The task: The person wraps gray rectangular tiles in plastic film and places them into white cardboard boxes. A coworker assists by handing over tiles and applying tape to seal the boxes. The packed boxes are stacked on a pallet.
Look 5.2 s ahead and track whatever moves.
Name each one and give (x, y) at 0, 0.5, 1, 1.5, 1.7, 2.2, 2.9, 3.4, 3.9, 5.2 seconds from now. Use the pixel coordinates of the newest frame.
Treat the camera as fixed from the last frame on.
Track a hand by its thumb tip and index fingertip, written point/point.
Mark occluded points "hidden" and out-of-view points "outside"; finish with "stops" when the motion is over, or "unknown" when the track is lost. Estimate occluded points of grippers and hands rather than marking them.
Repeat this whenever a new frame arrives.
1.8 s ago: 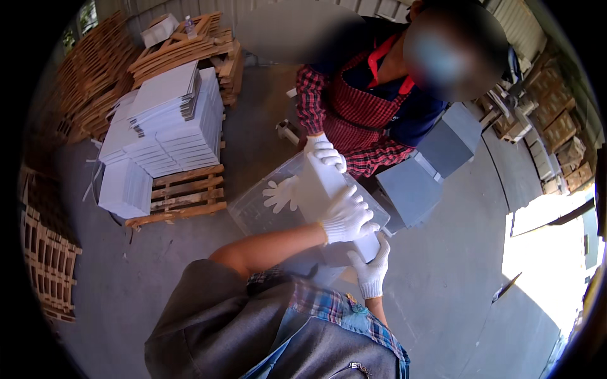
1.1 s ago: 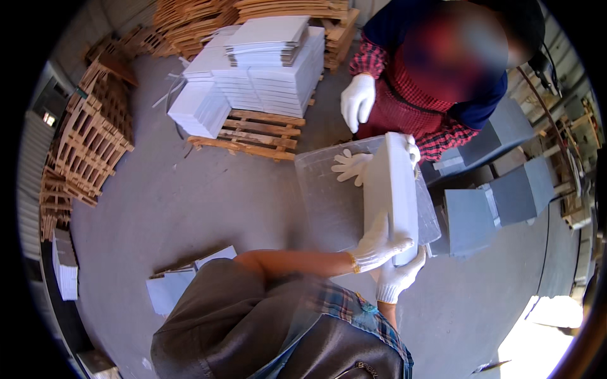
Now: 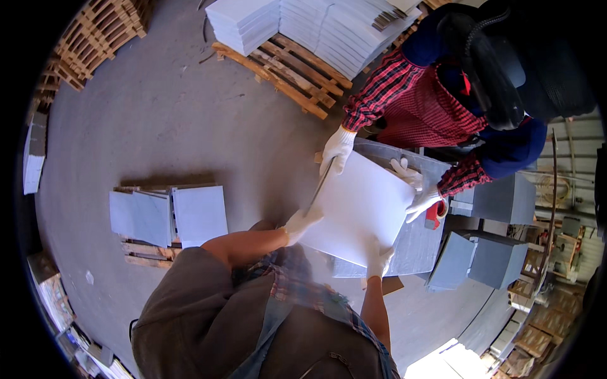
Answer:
white cardboard box: (358, 208) (365, 212) (348, 176) (317, 108) (289, 82) (263, 49) (270, 40) (278, 31) (273, 23) hidden
left hand: (324, 218)/(323, 217) (323, 214)/(318, 215) (307, 166)/(298, 167) (277, 71)/(267, 78) (252, 37)/(246, 46) (252, 4)/(251, 8) (233, 23)/(230, 33) (235, 24)/(237, 30) (234, 3)/(234, 11) unknown
right hand: (376, 239)/(390, 244) (385, 233)/(381, 227) (335, 196)/(336, 193) (280, 113)/(288, 119) (258, 80)/(267, 86) (225, 52)/(237, 60) (234, 34)/(246, 44) (254, 22)/(249, 29) (230, 28)/(232, 33) (168, 155)/(166, 164)

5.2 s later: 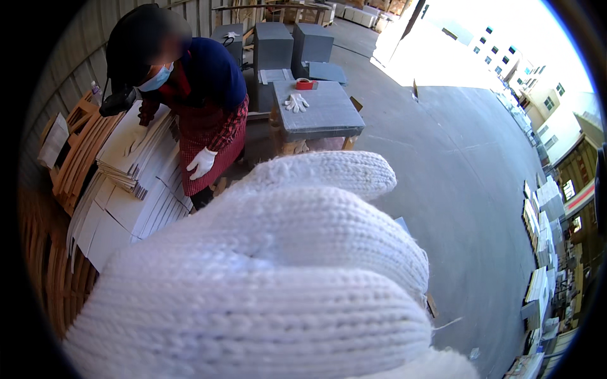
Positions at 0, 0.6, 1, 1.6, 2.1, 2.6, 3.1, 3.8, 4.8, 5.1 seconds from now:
gray rectangular tile: (327, 71) (327, 71) (327, 71) (327, 71) (327, 71) (327, 71) (327, 71) (316, 68) (335, 83) (342, 105)
left hand: outside/(403, 373) (436, 106)/(423, 112) (303, 176)/(292, 180) (339, 124)/(331, 131) (357, 142)/(349, 146) (354, 126)/(348, 132) (333, 93)/(329, 100) (321, 90)/(322, 100) (351, 99)/(351, 108) (358, 123)/(362, 129)
right hand: (340, 313)/(345, 315) (348, 260)/(348, 267) (370, 209)/(370, 214) (387, 175)/(388, 180) (395, 159)/(395, 161) (387, 129)/(386, 130) (371, 101)/(369, 102) (332, 67)/(329, 66) (337, 76)/(338, 80) (336, 93)/(336, 97)

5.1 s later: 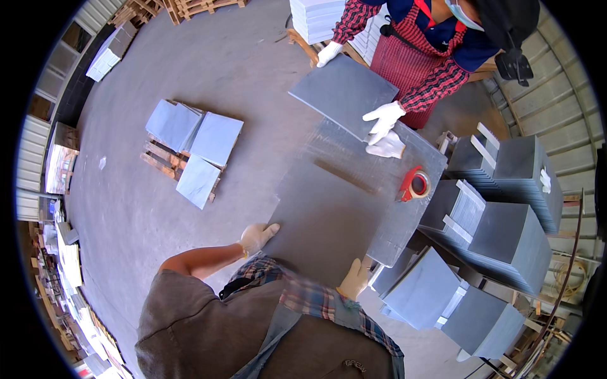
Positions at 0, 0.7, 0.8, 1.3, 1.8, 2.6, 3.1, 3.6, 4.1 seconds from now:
gray rectangular tile: (322, 223) (316, 192) (319, 189) stops
clear plastic film sheet: hidden hidden hidden hidden hidden (335, 251) (327, 263) (326, 256) (263, 255)
left hand: (279, 224)/(273, 233) (272, 185)/(265, 196) (272, 183)/(266, 195) (266, 183)/(265, 197) (277, 245)/(272, 253) (308, 265)/(299, 271) (327, 264)/(324, 268) (309, 259)/(304, 265) (213, 249)/(210, 253)
right hand: (358, 261)/(355, 263) (339, 228)/(345, 233) (338, 231)/(345, 234) (344, 267)/(349, 262) (337, 256)/(338, 256) (335, 257)/(336, 258) (326, 278)/(325, 280) (366, 278)/(362, 279) (369, 266)/(374, 265)

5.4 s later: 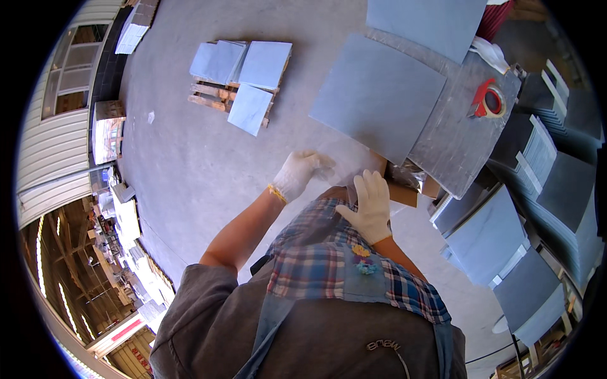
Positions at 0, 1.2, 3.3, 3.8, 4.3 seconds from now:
clear plastic film sheet: (343, 172) (360, 135) (382, 107) (390, 131) (373, 144)
left hand: (322, 159)/(329, 161) (325, 92)/(327, 93) (378, 84)/(377, 61) (385, 80)/(382, 64) (342, 88)/(346, 67)
right hand: (344, 204)/(359, 177) (391, 130)/(390, 134) (406, 76)/(417, 63) (400, 104)/(419, 86) (423, 132)/(433, 117)

